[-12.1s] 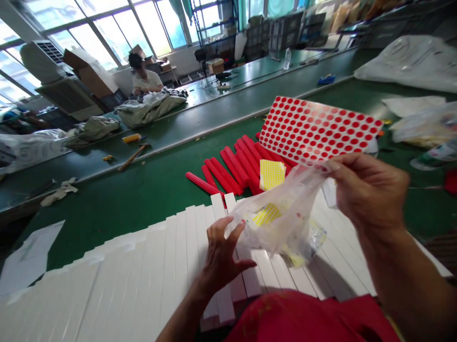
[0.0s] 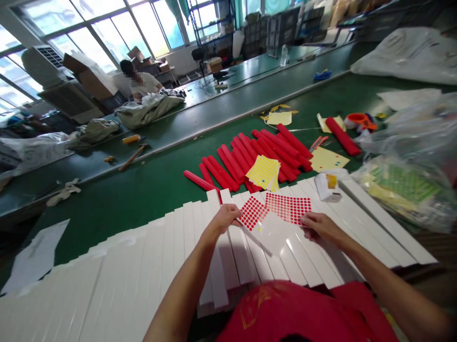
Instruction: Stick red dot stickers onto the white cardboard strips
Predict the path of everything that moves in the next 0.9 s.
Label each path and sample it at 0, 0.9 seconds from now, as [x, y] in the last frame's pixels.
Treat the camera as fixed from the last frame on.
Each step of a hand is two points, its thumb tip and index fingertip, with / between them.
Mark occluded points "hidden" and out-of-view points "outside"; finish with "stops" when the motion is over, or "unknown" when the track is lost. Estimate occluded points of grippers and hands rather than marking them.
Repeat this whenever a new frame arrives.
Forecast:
half-used red dot sticker sheet: [261, 222] [252, 236]
left hand: [245, 215]/[239, 215] [227, 241]/[221, 248]
right hand: [298, 217]/[304, 225] [272, 222]/[266, 218]

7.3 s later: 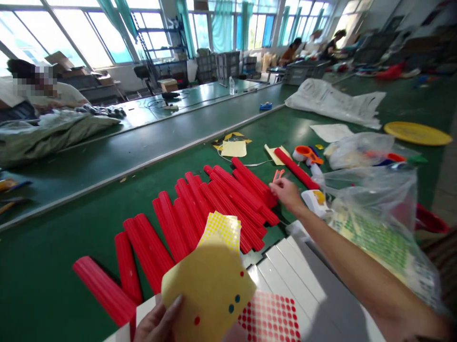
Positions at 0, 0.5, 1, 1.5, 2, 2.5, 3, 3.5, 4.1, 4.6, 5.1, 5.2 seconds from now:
bundle of red sticks: [296, 169] [288, 166] [234, 203] hidden hidden hidden hidden hidden hidden hidden hidden hidden
right hand: [270, 189]/[273, 190] [297, 178]/[302, 176] [232, 211]/[240, 218] [152, 277]/[162, 268] [133, 296]/[154, 295] unknown

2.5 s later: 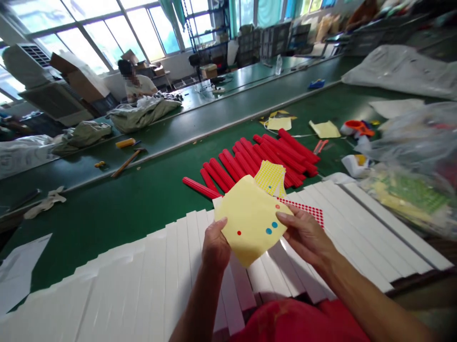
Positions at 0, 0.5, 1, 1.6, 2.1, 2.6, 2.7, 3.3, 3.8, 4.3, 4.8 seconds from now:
yellow backing sheet with a few dots: [251, 220] [278, 255] [288, 271] [286, 240] [289, 235] [315, 243] [337, 250] [407, 285] [409, 281] [416, 276] [415, 277]
red dot sticker: [277, 206] [276, 228] [295, 236] [292, 230] hidden hidden hidden hidden hidden hidden hidden
red dot sticker: [239, 233] [267, 268] [274, 284] hidden hidden [296, 246] [319, 250] [391, 283] [394, 281] [398, 273] [398, 273]
left hand: [226, 217]/[233, 209] [270, 236]/[271, 219] [294, 247]/[292, 229] [290, 233]/[294, 235] [286, 230]/[288, 234] [315, 213]/[318, 216] [340, 208]/[340, 212] [381, 205]/[373, 210] [376, 211]/[372, 212] [384, 213]/[372, 212] [380, 216]/[384, 215]
right hand: [277, 214]/[269, 207] [280, 232]/[276, 234] [303, 239]/[297, 240] [296, 234]/[294, 240] [293, 232]/[295, 245] [344, 238]/[339, 248] [374, 246]/[365, 255] outside/[436, 296] outside/[435, 292] outside/[445, 287] outside/[445, 286]

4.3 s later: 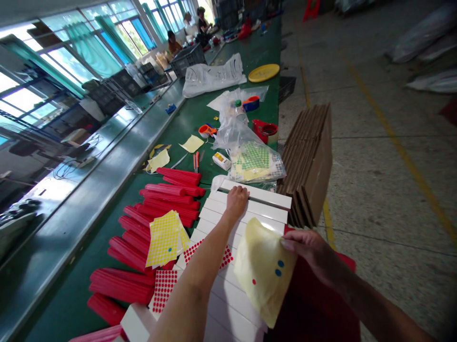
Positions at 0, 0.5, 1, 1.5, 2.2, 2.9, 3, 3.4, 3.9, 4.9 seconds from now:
yellow backing sheet with a few dots: [264, 268] [265, 267] [250, 258] [229, 271] [210, 248] [212, 240] [212, 241] [221, 257] [265, 255] [275, 234]
red dot sticker: [254, 282] [256, 279] [238, 272] [224, 273] [205, 275] [203, 271] [203, 272] hidden hidden hidden
left hand: [247, 193]/[245, 195] [247, 198]/[249, 193] [243, 232]/[241, 220] [217, 289]/[198, 255] [209, 284]/[188, 269] [203, 277]/[201, 273] [202, 277]/[202, 274] [201, 271]/[205, 271] [242, 206]/[242, 206] [242, 208]/[228, 199]
right hand: [281, 241]/[281, 253] [282, 238]/[281, 249] [264, 234]/[268, 240] [234, 245]/[240, 246] [213, 262]/[216, 234] [206, 264]/[211, 236] [207, 264]/[212, 234] [221, 269]/[222, 251] [271, 257]/[266, 243] [278, 237]/[272, 227]

